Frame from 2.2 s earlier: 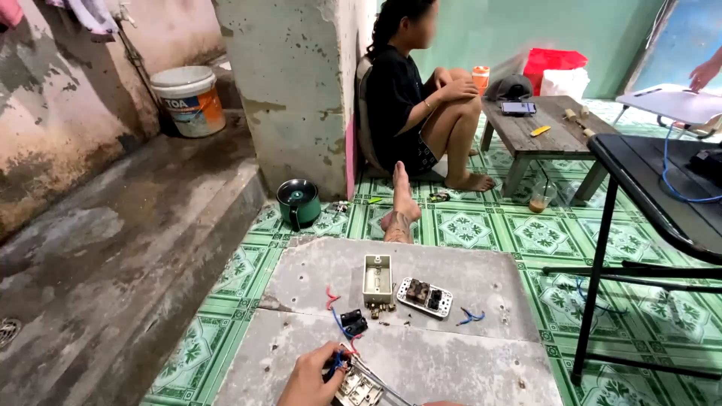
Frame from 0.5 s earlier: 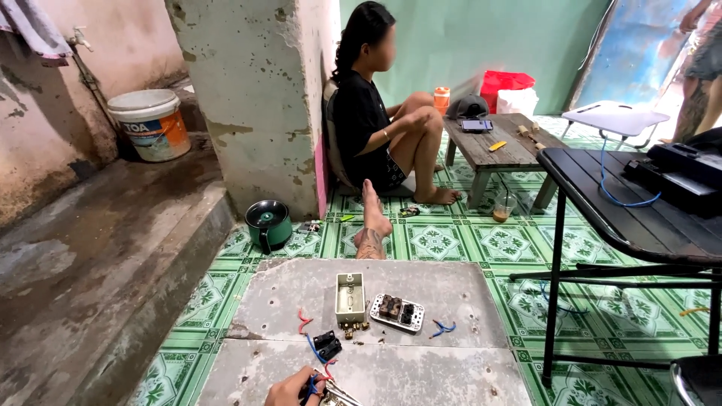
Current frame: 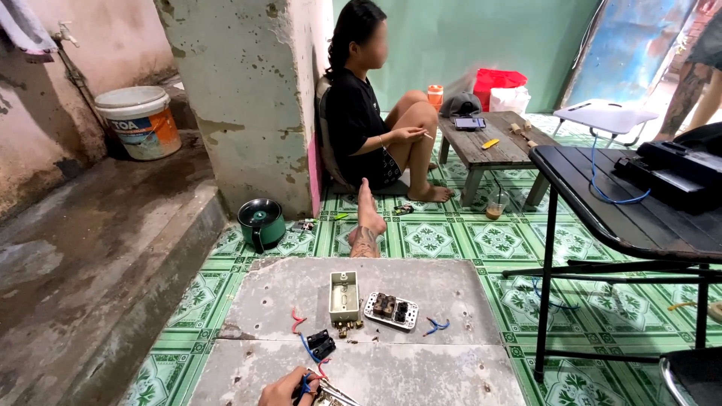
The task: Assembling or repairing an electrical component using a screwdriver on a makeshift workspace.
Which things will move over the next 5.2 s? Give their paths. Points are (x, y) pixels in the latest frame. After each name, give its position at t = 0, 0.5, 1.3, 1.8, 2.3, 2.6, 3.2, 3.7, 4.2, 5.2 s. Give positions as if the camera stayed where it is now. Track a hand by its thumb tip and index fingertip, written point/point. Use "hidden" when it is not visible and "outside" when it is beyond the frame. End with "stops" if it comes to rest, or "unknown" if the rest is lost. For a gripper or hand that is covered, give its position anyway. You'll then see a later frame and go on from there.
cream socket faceplate: (325, 396) outside outside outside outside outside outside outside outside outside
joined blue and red wire: (312, 354) (314, 357) (314, 356) (313, 357) (315, 358) (314, 358) (320, 363) (329, 372) (342, 374) (282, 302)
curved blue wire: (306, 383) (302, 387) (297, 383) (298, 384) (302, 386) (303, 387) (311, 395) (317, 400) (312, 403) outside
left hand: (314, 378)/(315, 385) (321, 385)/(323, 385) (315, 384)/(321, 386) (317, 385)/(322, 386) (320, 387)/(325, 387) (319, 388)/(324, 387) (324, 392)/(329, 389) (331, 403)/(331, 384) (348, 398)/(346, 376) (280, 311)/(281, 307)

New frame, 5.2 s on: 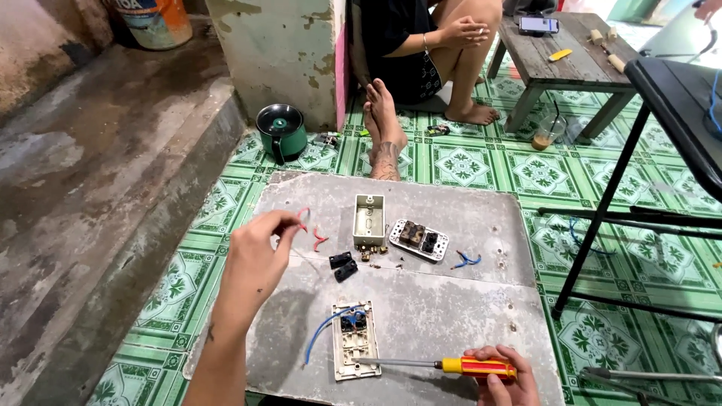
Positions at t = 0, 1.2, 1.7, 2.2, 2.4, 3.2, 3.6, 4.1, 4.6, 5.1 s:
red and yellow screwdriver: (444, 364) (435, 394) (445, 387) (440, 387) (441, 389) (440, 386) (438, 387) (437, 385) (437, 387) (439, 380)
cream socket faceplate: (355, 339) (356, 339) (352, 340) (352, 340) (352, 340) (374, 336) stops
joined blue and red wire: (301, 220) (324, 233) stops
curved blue wire: (320, 328) (334, 327) (325, 314) (318, 234) stops
left hand: (299, 229)/(300, 225) (347, 321)/(346, 318) (329, 310)/(335, 309) (317, 236)/(325, 238) (339, 244)/(344, 231) (349, 337)/(353, 322) stops
right hand: (492, 374)/(497, 351) outside/(439, 389) outside/(451, 384) outside/(444, 382) outside/(446, 384) outside/(451, 385) outside/(449, 385) outside/(449, 386) outside/(445, 386) (455, 404)/(446, 381)

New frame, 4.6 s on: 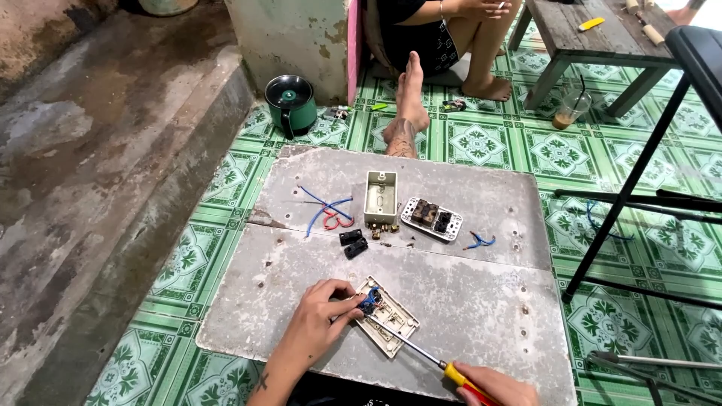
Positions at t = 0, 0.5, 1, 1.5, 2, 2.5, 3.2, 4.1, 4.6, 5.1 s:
red and yellow screwdriver: (442, 365) (445, 359) (446, 363) (447, 356) (454, 362) (466, 375) (464, 376) (464, 371) (472, 368) (461, 340)
cream socket faceplate: (384, 317) (385, 316) (385, 315) (384, 315) (383, 316) (382, 312) (382, 319) (386, 326) (392, 329) (380, 312)
left hand: (360, 315)/(367, 297) (360, 316)/(365, 299) (361, 316)/(367, 299) (361, 316)/(367, 300) (367, 322)/(376, 288) (366, 325)/(372, 294) (367, 338)/(370, 300) (375, 342)/(378, 307) (382, 348)/(381, 304) (373, 330)/(370, 292)
right hand: (456, 389)/(450, 364) (460, 382)/(452, 360) (459, 388)/(456, 360) (462, 377)/(457, 353) (469, 387)/(467, 363) (484, 405)/(478, 369) (489, 405)/(484, 354) (498, 387)/(476, 362) (517, 364)/(530, 359) (500, 366)/(565, 340)

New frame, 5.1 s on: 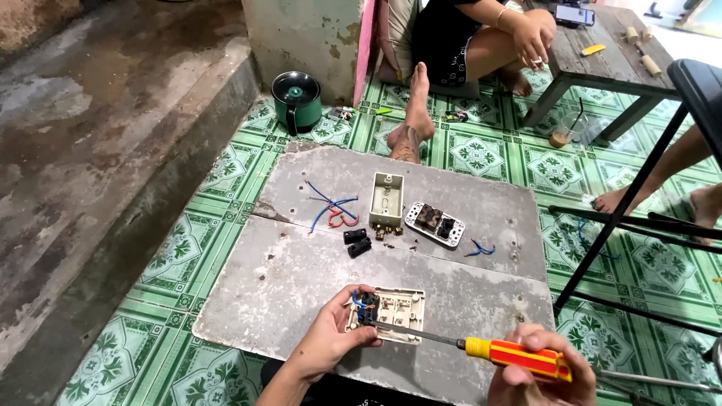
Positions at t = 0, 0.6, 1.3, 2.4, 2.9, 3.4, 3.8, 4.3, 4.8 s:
red and yellow screwdriver: (469, 345) (466, 334) (456, 321) (459, 320) (463, 322) (467, 322) (466, 325) (525, 324) (483, 351)
left hand: (378, 330)/(376, 293) (374, 327)/(369, 293) (369, 317)/(365, 290) (373, 315)/(367, 288) (376, 320)/(371, 291) stops
right hand: (507, 372)/(573, 350) (518, 350)/(564, 321) (512, 334)/(534, 300) (524, 330)/(541, 305) (521, 332)/(545, 303) (521, 329)/(553, 309) (519, 331)/(547, 309) (585, 338)/(608, 337) (506, 379)/(505, 356)

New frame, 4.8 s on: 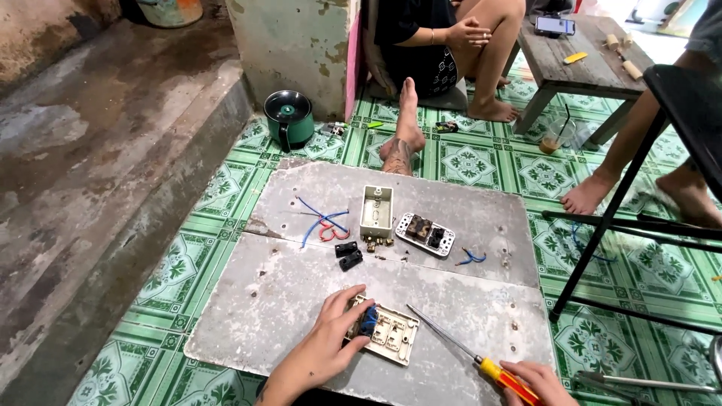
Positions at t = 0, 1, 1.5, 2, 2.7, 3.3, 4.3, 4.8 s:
red and yellow screwdriver: (479, 361) (467, 377) (458, 389) (455, 387) (454, 384) stops
left hand: (369, 337)/(375, 302) (368, 322)/(368, 322) stops
right hand: (503, 389)/(501, 365) outside/(481, 383) outside/(474, 386) (491, 404)/(474, 386) (487, 398)/(470, 381) stops

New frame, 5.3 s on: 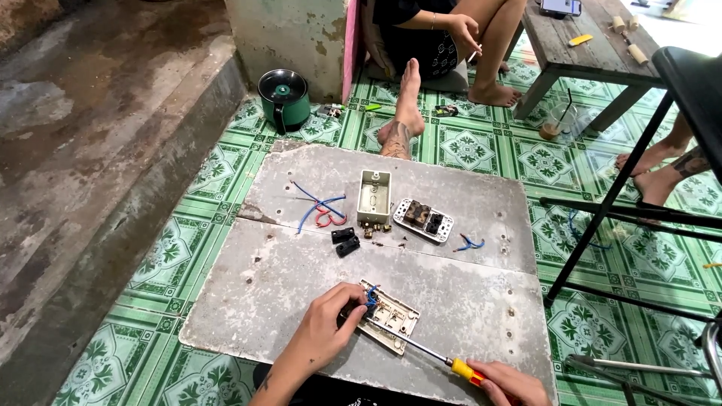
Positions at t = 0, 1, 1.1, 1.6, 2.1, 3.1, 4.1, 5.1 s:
right hand: (483, 379)/(469, 362) (470, 390)/(464, 367) (461, 391)/(466, 357) (465, 389)/(460, 368) (465, 392)/(463, 368) (475, 380)/(462, 366) (480, 380)/(465, 366) (458, 391)/(466, 351)

